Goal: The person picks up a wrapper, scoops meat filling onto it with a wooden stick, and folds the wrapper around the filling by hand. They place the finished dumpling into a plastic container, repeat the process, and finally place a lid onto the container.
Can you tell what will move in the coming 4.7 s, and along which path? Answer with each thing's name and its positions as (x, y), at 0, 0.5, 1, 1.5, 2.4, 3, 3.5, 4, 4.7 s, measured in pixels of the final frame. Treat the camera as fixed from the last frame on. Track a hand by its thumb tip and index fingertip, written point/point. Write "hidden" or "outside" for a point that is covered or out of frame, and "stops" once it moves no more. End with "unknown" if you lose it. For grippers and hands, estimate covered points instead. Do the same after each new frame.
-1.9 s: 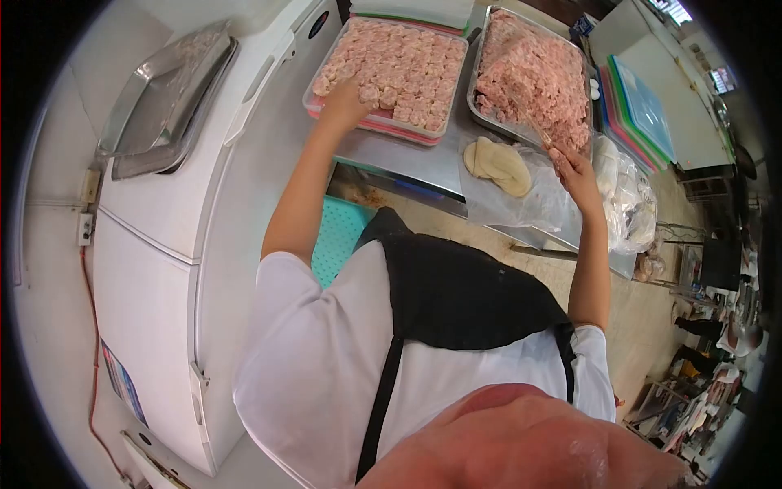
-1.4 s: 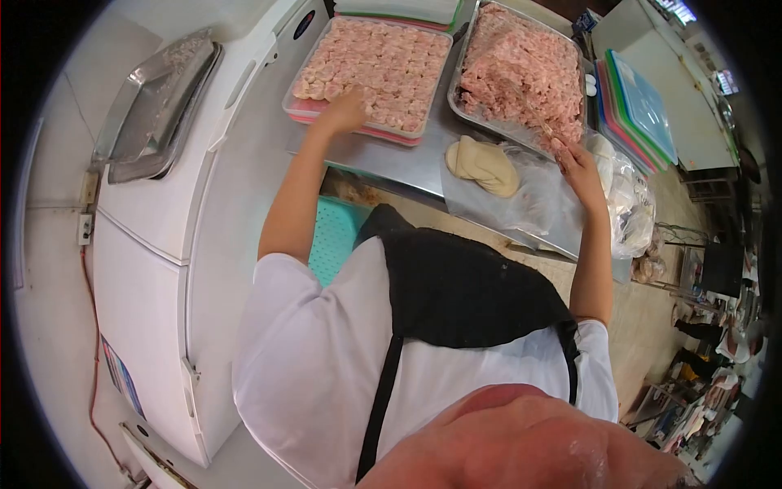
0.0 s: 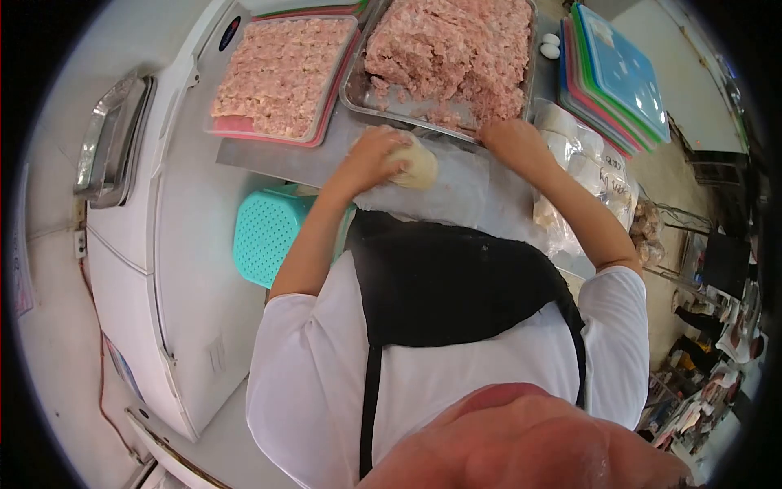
wooden stick: (470, 130) (502, 118) (444, 120) (396, 103) (436, 75) (484, 88) (513, 80) (459, 82) (344, 95)
dumpling wrapper with meat filling: (403, 156) (377, 117) (308, 79) (312, 70) (398, 56) (443, 74) (438, 55) (402, 68) (224, 110)
left hand: (403, 162)/(405, 143) (361, 107)/(379, 103) (297, 76)/(308, 67) (307, 64)/(317, 56) (365, 31)/(388, 27) (458, 89)/(461, 63) (442, 64)/(432, 30) (414, 87)/(405, 48) (231, 127)/(226, 106)
right hand: (492, 139)/(495, 140) (512, 114)/(521, 120) (466, 127)/(472, 131) (408, 105)/(422, 119) (472, 97)/(470, 81) (510, 101)/(499, 91) (534, 94)/(532, 84) (508, 106)/(505, 89) (363, 117)/(372, 110)

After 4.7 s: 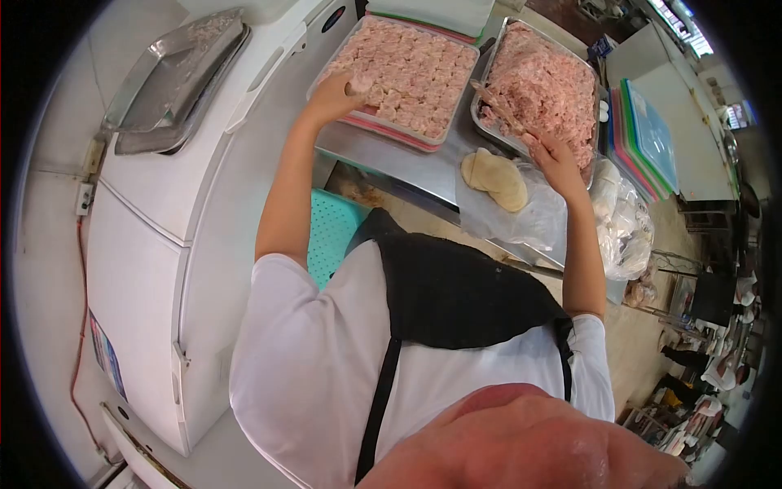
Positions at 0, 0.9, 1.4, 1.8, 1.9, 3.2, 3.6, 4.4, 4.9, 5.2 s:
wooden stick: (507, 116) (559, 144) (575, 180) (565, 171) (568, 169) (543, 137) (521, 141) (572, 123) (604, 132) (610, 143)
dumpling wrapper with meat filling: (358, 84) (345, 99) hidden hidden hidden hidden hidden hidden hidden hidden
dumpling wrapper with meat filling: hidden hidden hidden (511, 175) (510, 173) (512, 113) (460, 101) (532, 103) (577, 104) (591, 116)
left hand: (366, 103)/(356, 82) (353, 106)/(358, 89) (488, 137)/(492, 120) (503, 177)/(502, 169) (504, 174)/(503, 165) (509, 106)/(514, 98) (457, 89)/(454, 88) (512, 66)/(531, 75) (576, 91)/(575, 86) (600, 140)/(599, 112)
right hand: (527, 140)/(522, 136) (577, 162)/(583, 166) (592, 187)/(591, 189) (581, 181)/(581, 183) (588, 176)/(588, 179) (547, 138)/(551, 145) (529, 146)/(528, 149) (584, 144)/(582, 134) (617, 147)/(607, 141) (626, 163)/(615, 158)

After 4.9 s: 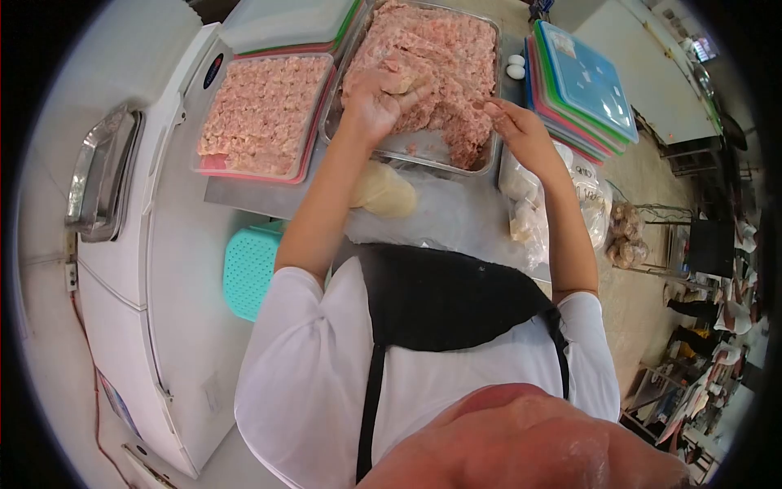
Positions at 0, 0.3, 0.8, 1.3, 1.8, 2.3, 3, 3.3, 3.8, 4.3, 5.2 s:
wooden stick: (464, 98) (469, 110) (458, 102) (450, 105) (487, 100) (401, 122) (330, 150) (363, 170) (426, 136) (477, 162) (451, 160)
dumpling wrapper with meat filling: (403, 81) (424, 88) (406, 86) (427, 89) (405, 86) (365, 109) (202, 156) (205, 156) (215, 149) hidden hidden
left hand: (388, 67)/(400, 58) (444, 114)/(443, 76) (422, 102)/(409, 89) (439, 106)/(438, 76) (426, 106)/(405, 66) (377, 131)/(371, 97) (208, 167)/(199, 151) (214, 165)/(205, 141) (220, 155)/(218, 136) (292, 156)/(289, 141) (357, 174)/(352, 169)
right hand: (486, 111)/(477, 106) (499, 129)/(489, 126) (475, 116)/(471, 105) (482, 121)/(474, 110) (511, 115)/(505, 110) (440, 141)/(436, 122) (346, 168)/(354, 157) (376, 187)/(381, 181) (450, 164)/(457, 157) (490, 169)/(492, 173) (468, 165)/(474, 166)

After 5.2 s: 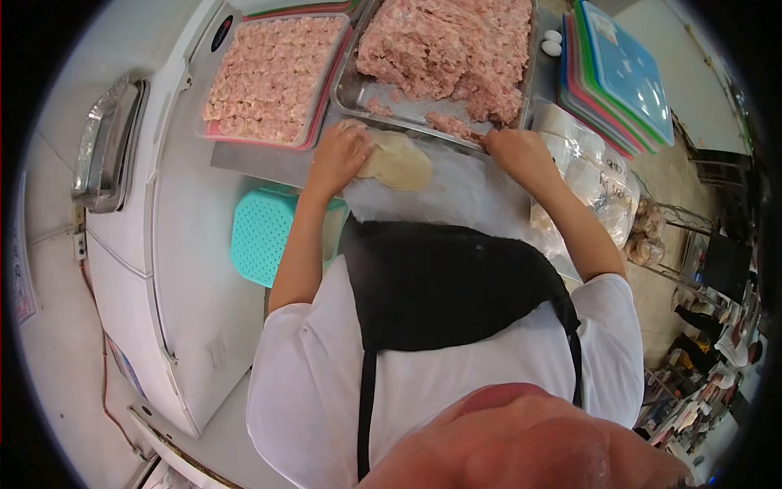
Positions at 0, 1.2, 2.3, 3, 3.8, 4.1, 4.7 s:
wooden stick: (474, 136) (431, 78) (459, 86) (492, 84) (484, 74) (489, 68) (296, 118)
dumpling wrapper with meat filling: (376, 152) (391, 59) (407, 63) (440, 58) (435, 63) (416, 63) (279, 106)
left hand: (369, 145)/(364, 138) (346, 29)/(385, 21) (372, 27)/(416, 32) (455, 84)/(451, 60) (449, 88)/(444, 58) (440, 90)/(427, 48) (299, 132)/(298, 101)
right hand: (492, 144)/(498, 146) (448, 97)/(450, 82) (493, 111)/(488, 93) (515, 91)/(508, 78) (524, 100)/(522, 84) (528, 98)/(528, 81) (345, 136)/(355, 115)

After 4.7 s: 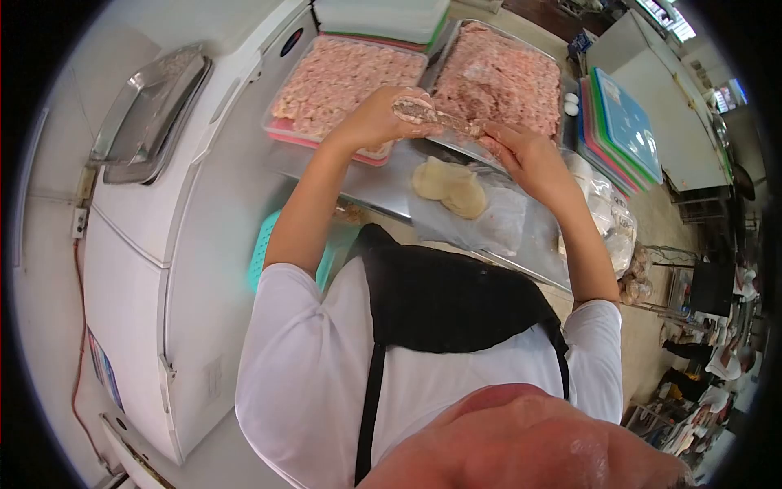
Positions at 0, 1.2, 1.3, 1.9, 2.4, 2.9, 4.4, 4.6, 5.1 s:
wooden stick: (447, 120) (514, 141) (546, 157) (535, 160) (516, 172) (536, 163) (537, 138) (518, 130) (530, 136)
dumpling wrapper with meat filling: (413, 109) (282, 117) (284, 119) hidden hidden hidden hidden hidden hidden
dumpling wrapper with meat filling: hidden hidden hidden (471, 184) (467, 159) (466, 151) (501, 105) (497, 102) (491, 115)
left hand: (433, 134)/(425, 111) (285, 116)/(287, 100) (287, 119)/(287, 104) (469, 183)/(469, 171) (467, 164)/(463, 155) (460, 144)/(460, 138) (490, 88)/(499, 83) (473, 74)/(498, 76) (472, 86)/(497, 91)
right hand: (493, 142)/(493, 131) (528, 156)/(533, 157) (559, 159)/(568, 163) (547, 168)/(545, 169) (541, 175)/(542, 174) (551, 167)/(553, 171) (542, 129)/(528, 145) (529, 139)/(527, 145) (553, 158)/(551, 147)

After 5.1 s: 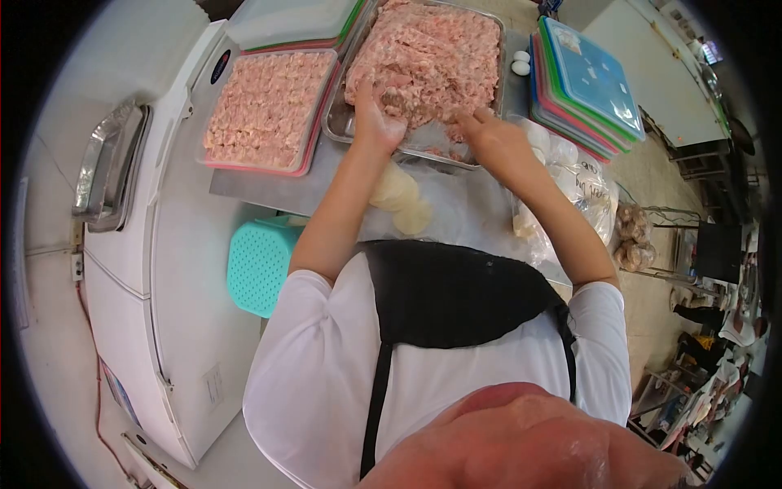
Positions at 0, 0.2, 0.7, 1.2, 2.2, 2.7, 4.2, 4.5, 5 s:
wooden stick: (433, 112) (466, 94) (462, 118) (480, 88) (460, 106) (443, 89) (415, 110) (371, 100) (476, 135)
dumpling wrapper with meat filling: (392, 99) (393, 88) (408, 101) (407, 77) (416, 91) (378, 95) (198, 149) hidden hidden
left hand: (359, 74)/(397, 70) (388, 77)/(402, 70) (416, 114)/(411, 87) (427, 91)/(407, 72) (434, 115)/(435, 73) (396, 114)/(385, 77) (199, 156)/(202, 131) (311, 146)/(315, 108) (408, 207)/(410, 196)
right hand: (467, 133)/(464, 120) (489, 105)/(484, 104) (476, 118)/(470, 118) (508, 104)/(506, 99) (491, 123)/(483, 111) (481, 115)/(480, 100) (433, 126)/(434, 115) (407, 127)/(414, 126) (478, 139)/(481, 136)

